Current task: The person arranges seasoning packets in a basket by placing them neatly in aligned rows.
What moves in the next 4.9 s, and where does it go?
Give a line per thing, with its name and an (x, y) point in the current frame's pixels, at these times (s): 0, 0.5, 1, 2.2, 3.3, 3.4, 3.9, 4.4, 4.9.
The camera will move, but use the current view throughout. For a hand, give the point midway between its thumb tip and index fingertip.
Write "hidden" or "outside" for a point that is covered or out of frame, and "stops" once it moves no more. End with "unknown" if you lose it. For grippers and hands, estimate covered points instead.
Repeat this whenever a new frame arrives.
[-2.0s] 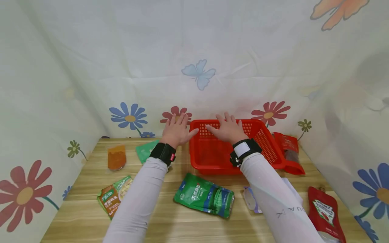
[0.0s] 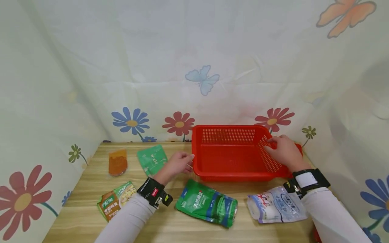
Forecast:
red plastic basket: (236, 153) (237, 153) (234, 154) (214, 153) (209, 153) stops
left hand: (197, 156) (199, 155) (195, 156) (175, 156) (170, 156) (169, 154) (188, 164) (193, 177) (191, 176)
right hand: (267, 145) (277, 150) (273, 150) (255, 148) (251, 147) (251, 147) (259, 146) (265, 147) (273, 146)

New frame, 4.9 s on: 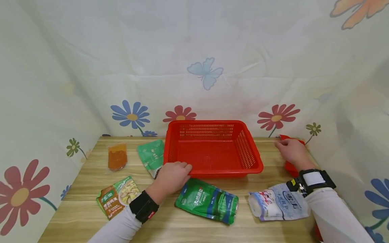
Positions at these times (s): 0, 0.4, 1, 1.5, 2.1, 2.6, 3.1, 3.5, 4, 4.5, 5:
red dried chili packet: (294, 157) (294, 157) (294, 157) (294, 154) (294, 154) (294, 155) (294, 154) (293, 154) (292, 152) (284, 147) (271, 140)
right hand: (277, 143) (292, 152) (295, 156) (295, 157) (294, 158) (292, 159) (293, 159) (292, 159) (292, 158) (286, 154) (275, 150)

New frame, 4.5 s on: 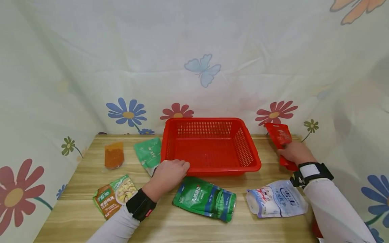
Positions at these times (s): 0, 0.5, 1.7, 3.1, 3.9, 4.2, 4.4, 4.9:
red dried chili packet: (283, 145) (269, 139) (231, 138) (214, 142) (209, 144) (208, 144) stops
left hand: (189, 171) (189, 171) (191, 172) (214, 154) (218, 144) (217, 144) (217, 144) (213, 144)
right hand: (284, 152) (273, 148) (239, 148) (223, 154) (218, 157) (218, 158) (217, 157) (214, 160)

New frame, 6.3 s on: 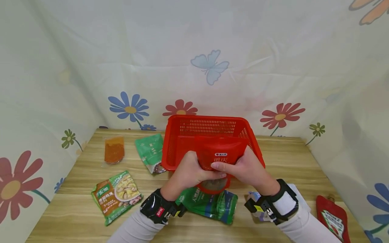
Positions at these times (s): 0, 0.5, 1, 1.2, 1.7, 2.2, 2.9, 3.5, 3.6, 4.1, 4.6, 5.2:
red dried chili packet: (218, 162) (217, 159) (232, 134) (240, 127) (244, 130) (243, 131) (242, 134) stops
left hand: (224, 159) (221, 159) (204, 167) (197, 170) (194, 170) stops
right hand: (218, 151) (215, 146) (235, 120) (244, 113) (246, 119) (245, 120) (245, 130) (243, 132) (243, 133) (244, 135) (251, 143) (273, 182)

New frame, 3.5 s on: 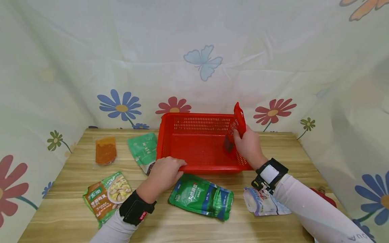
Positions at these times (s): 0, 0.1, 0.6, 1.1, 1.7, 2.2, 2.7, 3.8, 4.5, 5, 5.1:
white and blue salt packet: (269, 202) (269, 202) (269, 202) (269, 202) (269, 202) (270, 196) (270, 196) (269, 192) (247, 179) (233, 180) (231, 180)
left hand: (188, 168) (188, 169) (188, 169) (188, 169) (188, 169) (187, 169) (187, 168) (191, 169) (216, 174) (220, 177) (221, 178)
right hand: (237, 129) (237, 130) (238, 132) (245, 140) (267, 178) (264, 196) (263, 195) (265, 194) (242, 180) (231, 182) (229, 183)

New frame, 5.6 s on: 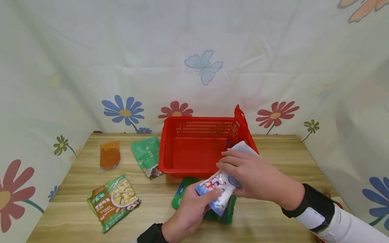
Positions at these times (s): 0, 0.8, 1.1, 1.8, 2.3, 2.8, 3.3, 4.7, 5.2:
white and blue salt packet: (228, 178) (221, 162) (221, 160) (214, 145) (213, 127) (214, 130) (215, 138) stops
left hand: (222, 182) (213, 171) (212, 170) (206, 161) (199, 168) (197, 174) stops
right hand: (226, 180) (235, 143) (228, 146) (219, 129) (216, 115) (217, 120) (217, 130) (220, 146) (221, 145)

